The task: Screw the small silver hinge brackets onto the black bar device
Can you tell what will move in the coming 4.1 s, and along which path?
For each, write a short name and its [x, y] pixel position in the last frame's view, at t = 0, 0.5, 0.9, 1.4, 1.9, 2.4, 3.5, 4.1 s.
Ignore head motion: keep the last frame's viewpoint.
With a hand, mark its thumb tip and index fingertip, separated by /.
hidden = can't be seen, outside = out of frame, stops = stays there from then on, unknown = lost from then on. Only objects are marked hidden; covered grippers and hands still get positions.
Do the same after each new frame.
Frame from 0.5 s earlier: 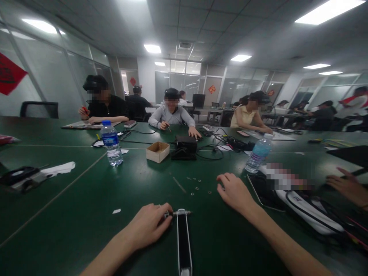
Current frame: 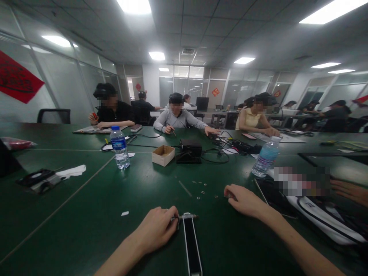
small silver hinge bracket: [223, 205] [219, 210] [224, 215] [212, 209] [204, 218] [202, 220] [200, 222] [200, 224]
right hand: [232, 198]/[228, 198] [225, 197]/[223, 202] [232, 214]/[220, 211] [214, 214]/[208, 210] [201, 217]/[196, 212] [202, 226]/[195, 216] [213, 200]/[213, 202] [201, 218]/[198, 221]

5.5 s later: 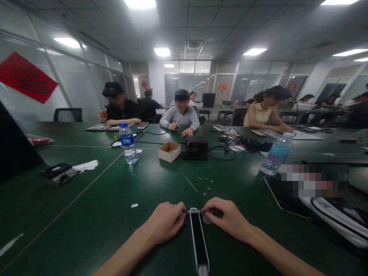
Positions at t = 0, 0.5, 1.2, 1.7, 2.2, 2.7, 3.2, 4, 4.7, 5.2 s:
left hand: [184, 214]/[185, 215] [184, 214]/[184, 215] [184, 214]/[185, 215] [184, 215]/[185, 214] [187, 213]/[187, 208] [192, 218]/[196, 221] [195, 220]/[198, 221] [183, 216]/[184, 214] [185, 214]/[188, 213] [183, 213]/[187, 211]
right hand: [208, 214]/[204, 214] [208, 214]/[204, 213] [206, 214]/[203, 213] [214, 195]/[208, 187] [208, 202]/[203, 202] [201, 222]/[197, 224] [200, 222]/[196, 222] [209, 209]/[206, 208] [207, 213]/[204, 213] [209, 197]/[205, 196]

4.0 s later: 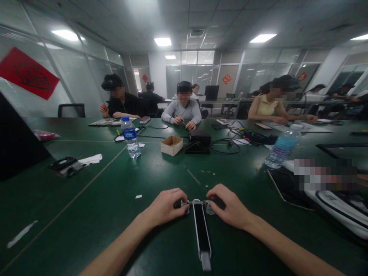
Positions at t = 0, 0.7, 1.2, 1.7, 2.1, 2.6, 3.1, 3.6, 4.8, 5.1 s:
left hand: [185, 207]/[187, 205] [187, 205]/[191, 204] [185, 204]/[190, 202] [186, 201]/[189, 202] [186, 204]/[188, 205] [186, 205]/[188, 205] [186, 204]/[188, 205] [186, 205]/[188, 205] [186, 205]/[188, 206] [184, 199]/[187, 197]
right hand: [212, 200]/[208, 199] [209, 204]/[206, 204] [212, 189]/[207, 188] [212, 200]/[209, 198] [210, 204]/[208, 203] [209, 202]/[207, 205] [209, 201]/[206, 204] [209, 203]/[206, 203] [216, 180]/[212, 174] [217, 182]/[215, 183]

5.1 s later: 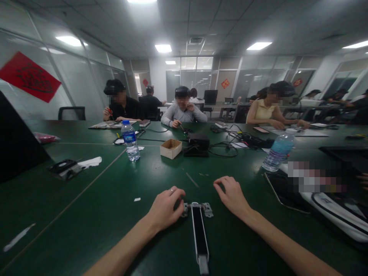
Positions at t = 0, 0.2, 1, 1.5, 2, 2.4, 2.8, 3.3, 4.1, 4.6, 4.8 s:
left hand: [182, 202]/[185, 200] [191, 206]/[193, 204] [182, 209]/[184, 208] [184, 209]/[185, 207] [183, 207]/[186, 207] [184, 208]/[185, 207] [181, 203]/[186, 208] [181, 203]/[185, 207] [182, 204]/[185, 207] [185, 208]/[185, 209] [184, 208]/[185, 208]
right hand: [215, 185]/[214, 186] [206, 197]/[204, 199] [207, 205]/[207, 206] stops

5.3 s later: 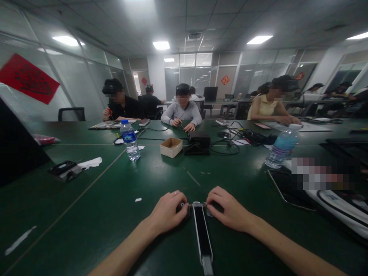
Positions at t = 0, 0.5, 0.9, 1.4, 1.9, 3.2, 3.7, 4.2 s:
black bar device with silver frame: [202, 232] [201, 233] [210, 243] hidden hidden hidden hidden hidden
small silver hinge bracket: [186, 209] [180, 209] [178, 212] [234, 162] [234, 159] stops
left hand: [186, 205]/[186, 207] [186, 209]/[186, 208] [181, 194]/[182, 195] [183, 200]/[184, 199] [184, 203]/[184, 202] stops
right hand: [209, 206]/[208, 207] [206, 203]/[204, 202] [197, 211]/[189, 202] [248, 163]/[244, 157] [245, 157]/[244, 155] [247, 162]/[244, 157] stops

